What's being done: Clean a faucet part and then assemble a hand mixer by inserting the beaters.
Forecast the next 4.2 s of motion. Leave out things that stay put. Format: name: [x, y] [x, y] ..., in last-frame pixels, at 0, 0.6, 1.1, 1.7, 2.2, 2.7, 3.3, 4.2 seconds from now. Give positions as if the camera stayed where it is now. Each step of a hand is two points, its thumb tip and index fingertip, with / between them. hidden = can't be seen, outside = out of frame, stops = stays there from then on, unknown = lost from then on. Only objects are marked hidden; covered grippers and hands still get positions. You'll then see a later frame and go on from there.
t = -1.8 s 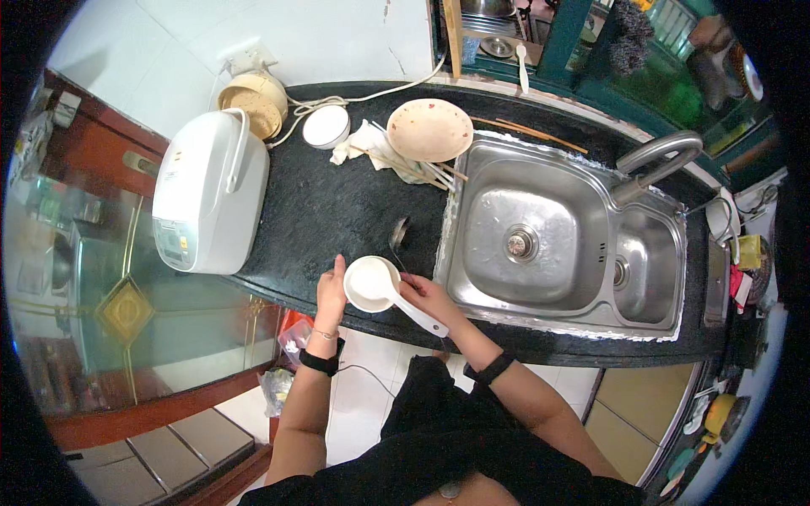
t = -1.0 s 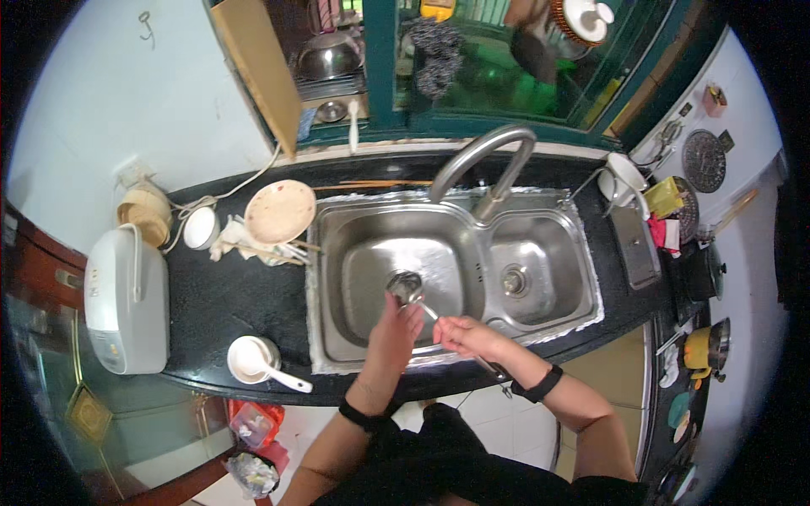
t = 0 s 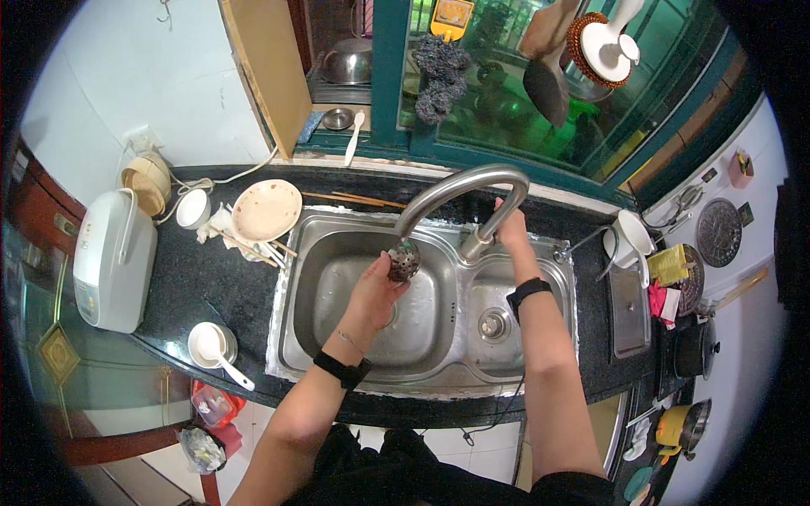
metal slotted ladle: [402, 266] [392, 264] [389, 267] [396, 265] [405, 269] [384, 278] [391, 315] [245, 332]
left hand: [386, 254]/[399, 254] [378, 260]/[386, 259] [372, 258]/[383, 259] [373, 254]/[386, 254] [378, 258]/[393, 257] [352, 267]/[368, 263] [365, 407]/[369, 386] [217, 332]/[229, 327]
right hand: [495, 199]/[498, 214] [463, 248]/[464, 246] [387, 244]/[388, 240] [431, 273]/[427, 263] [513, 213]/[507, 208] [415, 305]/[416, 297] [402, 323]/[409, 326] [235, 359]/[261, 365]

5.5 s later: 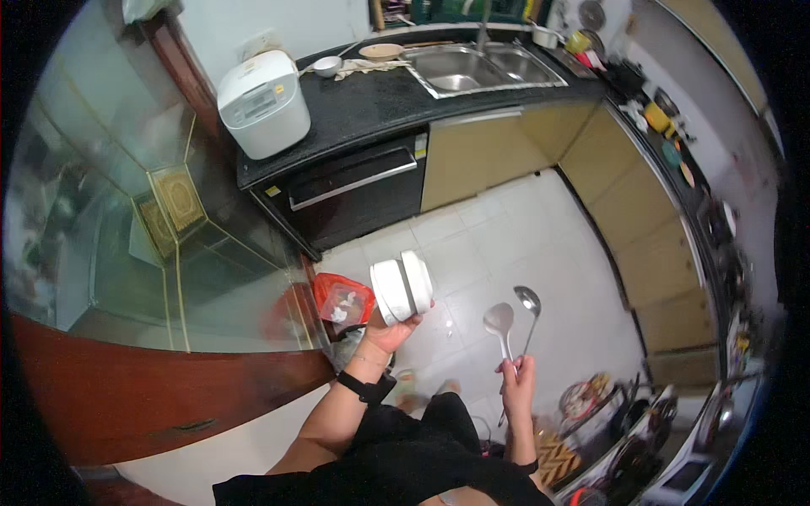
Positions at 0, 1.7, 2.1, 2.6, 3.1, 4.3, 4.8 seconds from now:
metal slotted ladle: [530, 329] [248, 495] [197, 475] [152, 441] [151, 406] [138, 392] [124, 366]
white plastic rice paddle: [502, 333] [229, 475] [192, 465] [145, 435] [139, 400] [129, 386] [117, 356]
stack of white bowls: [401, 287] [172, 437] [142, 415] [104, 351] [98, 282] [109, 289] [99, 261]
black sterilizer cabinet door: hidden [94, 349] [94, 349] [94, 349] [94, 349] [121, 250] [117, 216]
left hand: [388, 289]/[411, 278] [184, 435]/[203, 448] [154, 414]/[164, 427] [108, 346]/[118, 351] [102, 276]/[109, 278] [114, 276]/[122, 278] [101, 263]/[108, 255]
right hand: [508, 360]/[514, 364] [230, 489]/[244, 485] [187, 470]/[194, 463] [150, 434]/[151, 427] [148, 392]/[158, 389] [130, 387]/[137, 387] [119, 368]/[125, 366]

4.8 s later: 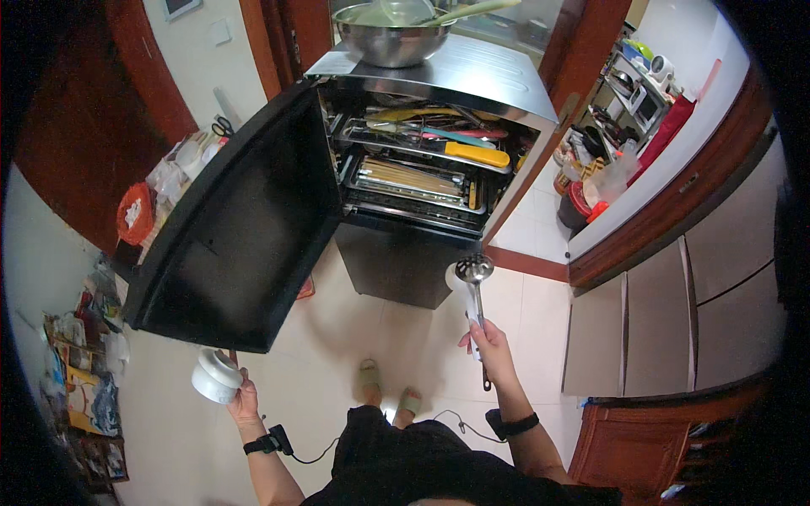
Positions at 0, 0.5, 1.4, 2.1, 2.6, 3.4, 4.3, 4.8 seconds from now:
metal slotted ladle: [477, 301] [438, 303] [365, 327] [390, 333] [437, 202] hidden hidden hidden
white plastic rice paddle: [466, 297] [421, 308] [350, 333] [371, 304] [420, 194] hidden hidden hidden
stack of white bowls: [218, 376] [293, 376] [294, 336] [288, 328] [273, 361] [279, 383] [321, 345] [326, 339]
black sterilizer cabinet door: [240, 228] [234, 211] stops
left hand: [224, 376]/[224, 356] [288, 370]/[292, 346] [285, 330]/[304, 313] [283, 327]/[295, 308] [263, 355]/[277, 340] [268, 375]/[283, 365] [312, 331]/[331, 326] [322, 324]/[343, 316]
right hand: [474, 326]/[465, 326] [445, 327]/[436, 336] [377, 342]/[363, 351] [392, 340]/[376, 338] [449, 216]/[450, 206] [422, 149]/[432, 134] [354, 338]/[356, 307] [339, 351]/[349, 301]

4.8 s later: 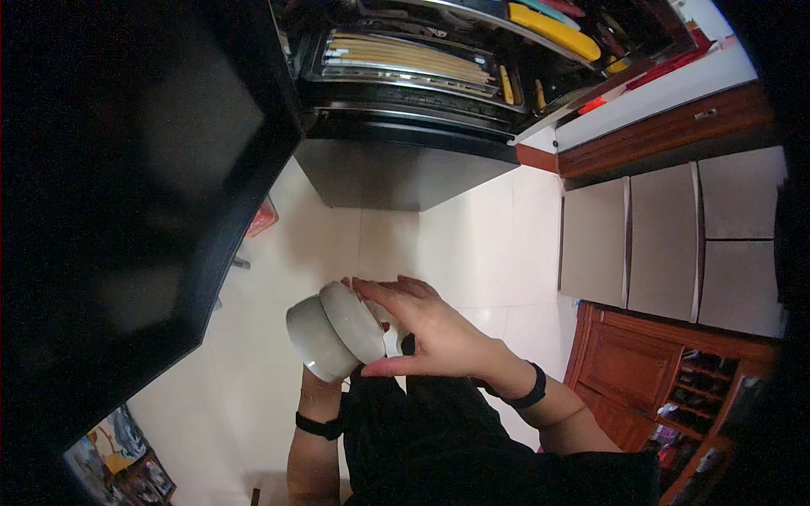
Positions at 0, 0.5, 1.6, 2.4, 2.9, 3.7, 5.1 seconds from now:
stack of white bowls: [334, 331] [306, 328] [331, 311] [361, 267] [356, 273] [359, 283] [403, 237]
left hand: [321, 313]/[345, 286] [285, 317]/[311, 287] [330, 298]/[340, 274] [352, 270]/[362, 251] [343, 274]/[361, 262] [349, 286]/[359, 272] [378, 229]/[375, 215]
right hand: [374, 373]/[363, 282] [468, 58]/[480, 54] [495, 89]/[498, 77] [491, 157]/[494, 140] [504, 85]/[514, 98] [509, 88]/[524, 87] [424, 229]/[430, 215]

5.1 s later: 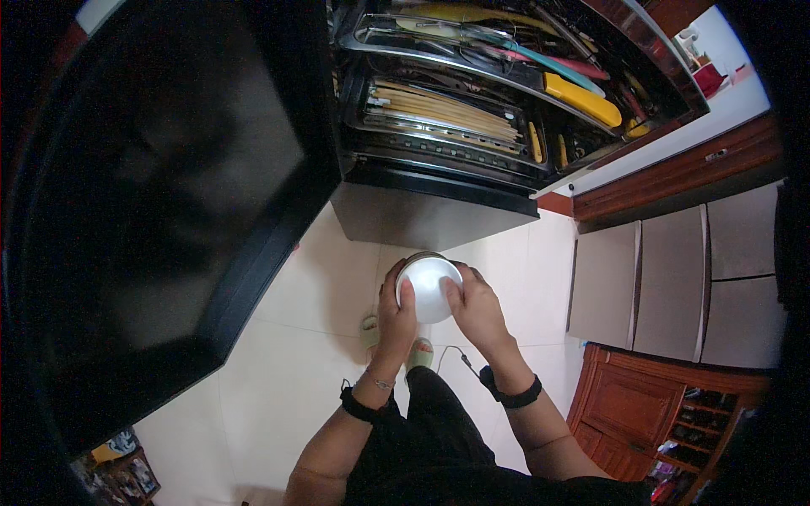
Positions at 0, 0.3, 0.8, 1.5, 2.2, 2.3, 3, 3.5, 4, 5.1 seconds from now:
stack of white bowls: [428, 287] [427, 290] [429, 293] [479, 292] [479, 286] [475, 283] [466, 270] [467, 269] [488, 278] [527, 175]
left hand: [406, 278]/[402, 263] [408, 285]/[402, 264] [410, 292]/[399, 274] [465, 333]/[490, 295] [467, 327]/[491, 285] [462, 322]/[483, 278] [469, 313]/[455, 261] [272, 271]/[224, 227] [262, 254]/[231, 192] [319, 331]/[314, 331]
right hand: [448, 281]/[454, 267] [445, 281]/[461, 273] [451, 281]/[462, 276] [480, 286]/[491, 262] [466, 288]/[475, 259] [463, 284]/[473, 256] [457, 277]/[452, 257] [469, 280]/[466, 263] [488, 288]/[487, 272] [529, 189]/[519, 181]

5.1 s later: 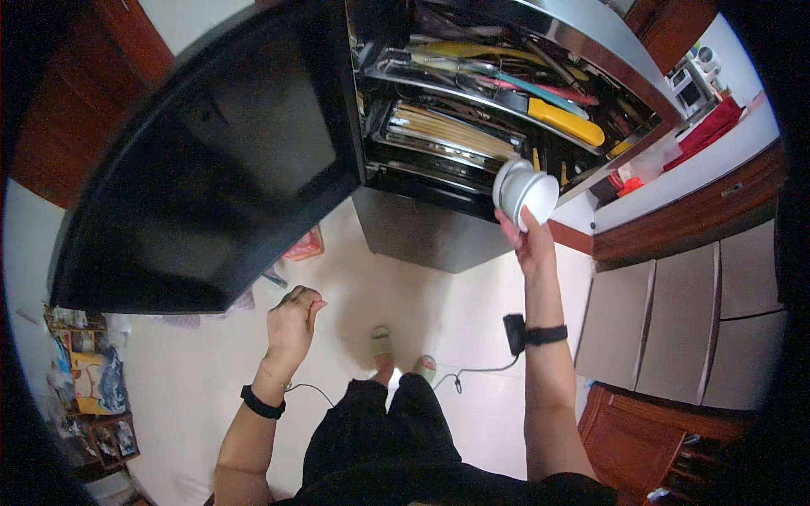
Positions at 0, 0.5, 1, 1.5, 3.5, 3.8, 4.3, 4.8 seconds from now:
stack of white bowls: [525, 195] [547, 134] [545, 114] [544, 116] hidden hidden hidden hidden
black sterilizer cabinet door: [221, 171] [221, 171] [221, 171] [221, 171] [221, 171] [221, 171] [209, 196] [205, 208]
left hand: [321, 304]/[316, 304] [321, 341]/[310, 351] [319, 355]/[314, 364] [328, 360]/[321, 365] [289, 383]/[292, 394] [254, 371]/[251, 373] [180, 295]/[142, 270] [200, 315]/[170, 282]
right hand: [525, 206]/[519, 201] [549, 142]/[540, 138] [552, 112]/[555, 107] [561, 116]/[569, 107] [465, 364]/[468, 354] [507, 384]/[515, 371] [467, 348]/[477, 307] [285, 219]/[307, 160]

